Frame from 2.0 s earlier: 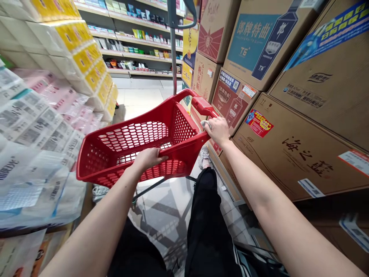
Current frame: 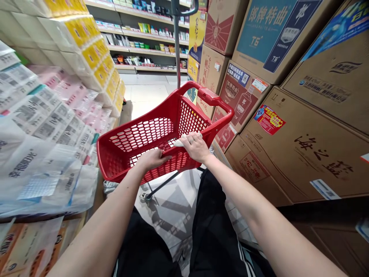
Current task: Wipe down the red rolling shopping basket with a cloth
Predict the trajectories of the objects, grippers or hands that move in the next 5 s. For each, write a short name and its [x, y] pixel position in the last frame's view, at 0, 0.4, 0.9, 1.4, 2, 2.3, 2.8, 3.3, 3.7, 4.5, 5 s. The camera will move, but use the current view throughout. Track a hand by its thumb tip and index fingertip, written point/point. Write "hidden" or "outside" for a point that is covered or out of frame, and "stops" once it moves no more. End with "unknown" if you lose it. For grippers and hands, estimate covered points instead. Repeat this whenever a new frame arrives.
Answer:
white cleaning cloth: [182, 142] [203, 128] [199, 132] [190, 136] [205, 125] [196, 131] [196, 134] [224, 118] [186, 137] [185, 139] [173, 146]
left hand: [172, 158]/[161, 161] [177, 156]/[167, 159] [175, 155]/[166, 158] [175, 154]/[166, 157] [173, 154]/[164, 155] [173, 154]/[165, 155] [171, 154]/[165, 156] [172, 155]/[166, 156] [171, 154]/[165, 155] [171, 155]/[166, 152] [161, 162]/[157, 163]
right hand: [186, 145]/[180, 140] [206, 131]/[202, 126] [206, 135]/[197, 129] [192, 139]/[189, 132] [207, 130]/[202, 125] [196, 137]/[194, 136] [196, 141]/[193, 139] [224, 119]/[222, 115] [187, 138]/[183, 135] [184, 141]/[184, 135] [174, 148]/[177, 142]

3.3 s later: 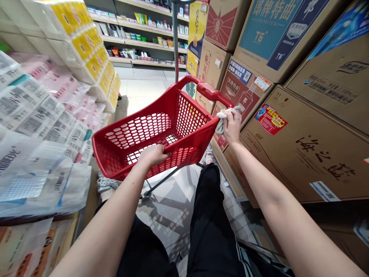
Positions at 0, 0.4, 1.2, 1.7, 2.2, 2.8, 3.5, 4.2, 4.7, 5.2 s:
white cleaning cloth: [226, 118] [186, 136] [185, 138] [172, 145] [196, 133] [187, 143] [198, 150] [218, 126] [180, 140] [195, 130]
left hand: [170, 154]/[163, 155] [170, 153]/[163, 155] [169, 155]/[164, 151] [159, 162]/[154, 163] stops
right hand: [226, 119]/[223, 114] [187, 137]/[182, 134] [183, 140]/[184, 134] [172, 148]/[176, 142] [195, 134]/[195, 130] [187, 141]/[183, 136] [200, 148]/[197, 143] [219, 126]/[219, 123] [179, 143]/[176, 139] [191, 134]/[188, 131]

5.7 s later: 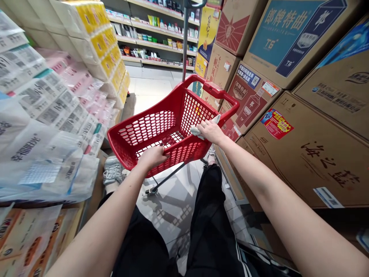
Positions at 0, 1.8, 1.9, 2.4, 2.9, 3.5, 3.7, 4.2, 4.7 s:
white cleaning cloth: [202, 128] [195, 128] [194, 127] [182, 135] [178, 141] [195, 126] [194, 127] [189, 141] [190, 132]
left hand: [169, 156]/[164, 158] [152, 164]/[147, 166] [155, 164]/[150, 166] [164, 162]/[159, 162] [168, 163]/[164, 162] [174, 162]/[173, 160] [175, 161]/[173, 160] [180, 161]/[179, 158] [180, 160]/[179, 158]
right hand: [197, 134]/[198, 130] [185, 131]/[190, 128] [184, 132]/[188, 128] [178, 138]/[179, 133] [174, 145]/[175, 139] [196, 127]/[197, 121] [194, 124]/[196, 125] [189, 136]/[190, 140] [189, 134]/[193, 130]

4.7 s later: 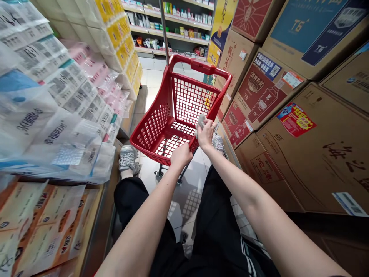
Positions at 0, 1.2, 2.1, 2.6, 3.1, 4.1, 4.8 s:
white cleaning cloth: [201, 124] [197, 132] [205, 123] [204, 131] [205, 129] [208, 135] [210, 141]
left hand: [190, 152]/[188, 150] [195, 154]/[192, 152] [194, 169]/[187, 166] [200, 168]/[192, 166] [201, 168]/[196, 164] [189, 163]/[179, 164] [194, 159]/[184, 160]
right hand: [200, 125]/[204, 122] [196, 130]/[197, 130] [203, 123]/[204, 121] [204, 133]/[203, 133] [206, 129]/[204, 128] [207, 138]/[206, 137] [208, 140]/[208, 140]

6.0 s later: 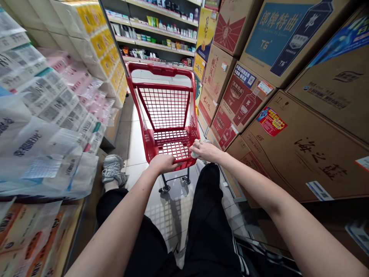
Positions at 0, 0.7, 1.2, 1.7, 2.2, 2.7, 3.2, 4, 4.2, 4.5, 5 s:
white cleaning cloth: [197, 151] [201, 151] [188, 153] [197, 147] [190, 153] [191, 151] [198, 152] [192, 157] [199, 154] [194, 154] [199, 155]
left hand: [182, 163]/[172, 166] [180, 163]/[169, 166] [179, 164]/[169, 167] [180, 163]/[170, 165] [173, 164]/[166, 163] [174, 163]/[167, 163] [174, 163]/[167, 163] [168, 165]/[162, 165] [172, 165]/[167, 166] [172, 164]/[167, 166] [168, 164]/[165, 166]
right hand: [197, 156]/[191, 149] [202, 156]/[194, 146] [188, 157]/[187, 158] [194, 155]/[193, 154] [191, 156]/[190, 155] [181, 158]/[180, 158] [198, 154]/[197, 152] [190, 161]/[191, 154] [198, 156]/[199, 152] [185, 158]/[184, 158] [199, 157]/[200, 151]

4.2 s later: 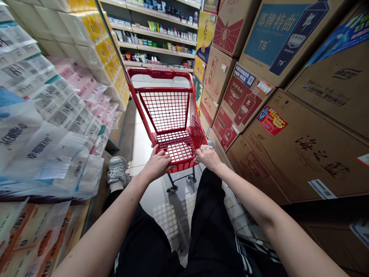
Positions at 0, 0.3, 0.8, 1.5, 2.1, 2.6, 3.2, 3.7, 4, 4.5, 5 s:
white cleaning cloth: [200, 155] [195, 154] [200, 155] [199, 157] [192, 160] [188, 158] [178, 162] [163, 164] [160, 164] [152, 157] [162, 162]
left hand: [173, 165]/[168, 166] [173, 165]/[169, 166] [170, 164]/[167, 167] [171, 165]/[171, 165] [170, 167]/[174, 151] [175, 162]/[176, 150] [168, 160]/[165, 148] [163, 160]/[166, 156] [176, 169]/[182, 161] [161, 168]/[168, 161] [168, 167]/[177, 159]
right hand: [198, 157]/[200, 152] [186, 158]/[185, 159] [200, 157]/[200, 152] [198, 158]/[201, 153] [191, 162]/[191, 152] [190, 164]/[188, 149] [181, 166]/[182, 156] [191, 151]/[189, 149] [199, 146]/[202, 135] stops

